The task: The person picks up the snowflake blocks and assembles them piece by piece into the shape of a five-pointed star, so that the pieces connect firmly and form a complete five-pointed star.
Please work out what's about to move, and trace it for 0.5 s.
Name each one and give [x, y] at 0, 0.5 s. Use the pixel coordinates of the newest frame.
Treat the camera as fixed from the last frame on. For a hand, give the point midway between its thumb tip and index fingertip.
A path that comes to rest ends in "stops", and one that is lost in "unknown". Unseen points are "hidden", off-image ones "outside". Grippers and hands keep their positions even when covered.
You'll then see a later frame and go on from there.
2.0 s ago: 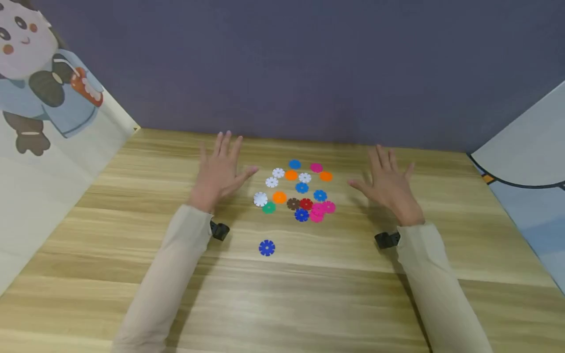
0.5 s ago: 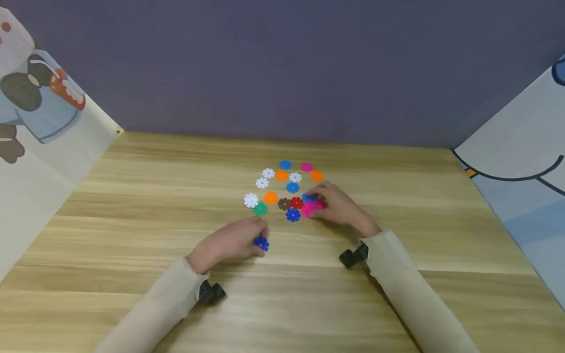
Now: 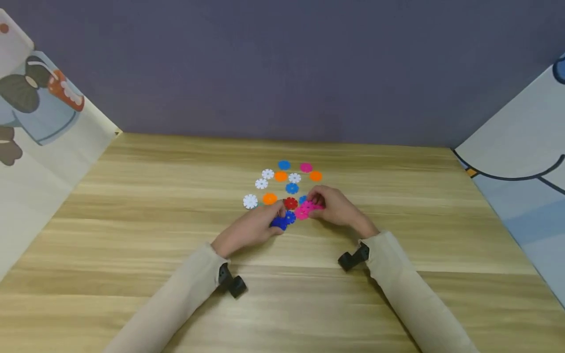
dark blue snowflake block: [279, 224] [284, 205]
left hand: [287, 227] [287, 201]

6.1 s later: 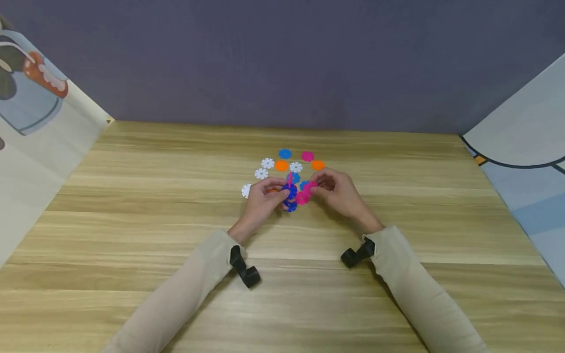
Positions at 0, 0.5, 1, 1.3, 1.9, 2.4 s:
pink snowflake block: [290, 179] [291, 181] [296, 187] [297, 194] [301, 198] [301, 200]

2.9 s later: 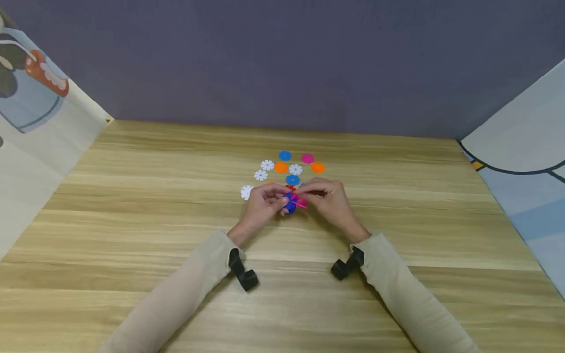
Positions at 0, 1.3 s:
dark blue snowflake block: [290, 201] [278, 196]

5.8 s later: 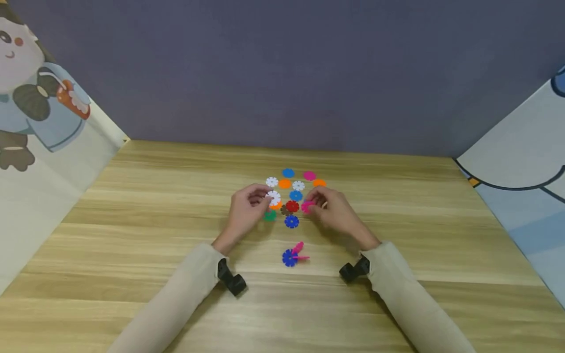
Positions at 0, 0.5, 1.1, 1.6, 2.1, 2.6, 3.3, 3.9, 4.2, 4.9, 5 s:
pink snowflake block: [308, 206] [310, 193] [310, 191] [309, 190] [307, 191] [307, 188] [307, 192] [299, 181] stops
white snowflake block: [274, 198] [286, 193] [294, 192] [295, 193] [294, 195] [298, 196] [296, 198] [291, 191] stops
left hand: [274, 196] [287, 189] [295, 187] [294, 189] [295, 191] [299, 193] [300, 196] [292, 189] stops
right hand: [311, 206] [312, 192] [313, 190] [313, 192] [311, 194] [313, 189] [312, 193] [306, 196] [299, 207] [290, 223] [290, 224]

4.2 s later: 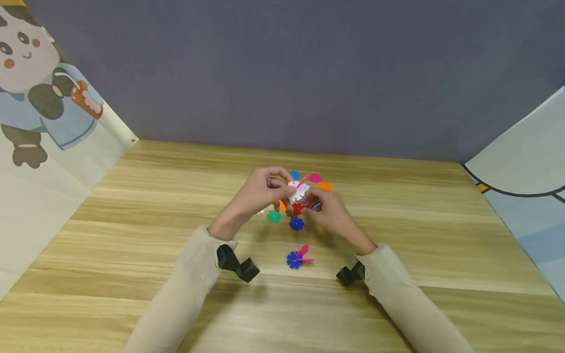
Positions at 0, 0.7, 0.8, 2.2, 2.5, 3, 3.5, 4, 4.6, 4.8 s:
dark blue snowflake block: [297, 224] [296, 221] [296, 222] [316, 196] [318, 189] stops
right hand: [304, 209] [295, 225] [295, 226] [317, 195] [321, 188] [320, 188] [316, 190] stops

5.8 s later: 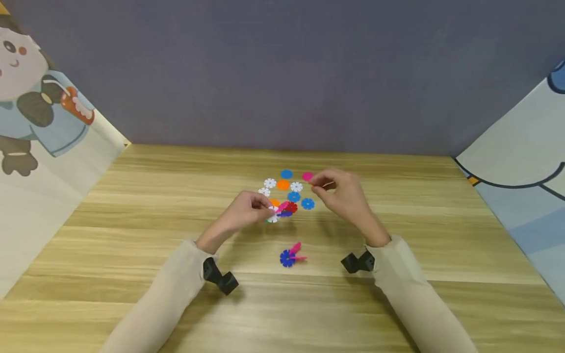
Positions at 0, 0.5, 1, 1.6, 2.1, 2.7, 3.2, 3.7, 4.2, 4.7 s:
pink snowflake block: [282, 207] [286, 240] stops
white snowflake block: [272, 215] [275, 243] [281, 251] stops
dark blue snowflake block: [285, 213] [287, 249] [293, 250] stops
green snowflake block: [267, 220] [267, 220] [267, 220] [267, 215] [269, 215] [269, 213] [265, 213] [266, 212] [266, 212] [275, 204]
left hand: [275, 215] [276, 240] [278, 241] [275, 217] [275, 217] [277, 217] [275, 217] [271, 216] [272, 215] [277, 202]
right hand: [314, 187] [313, 192] [312, 197] [311, 200] [313, 201] [311, 208] [312, 209] [313, 209] [319, 210] [318, 202]

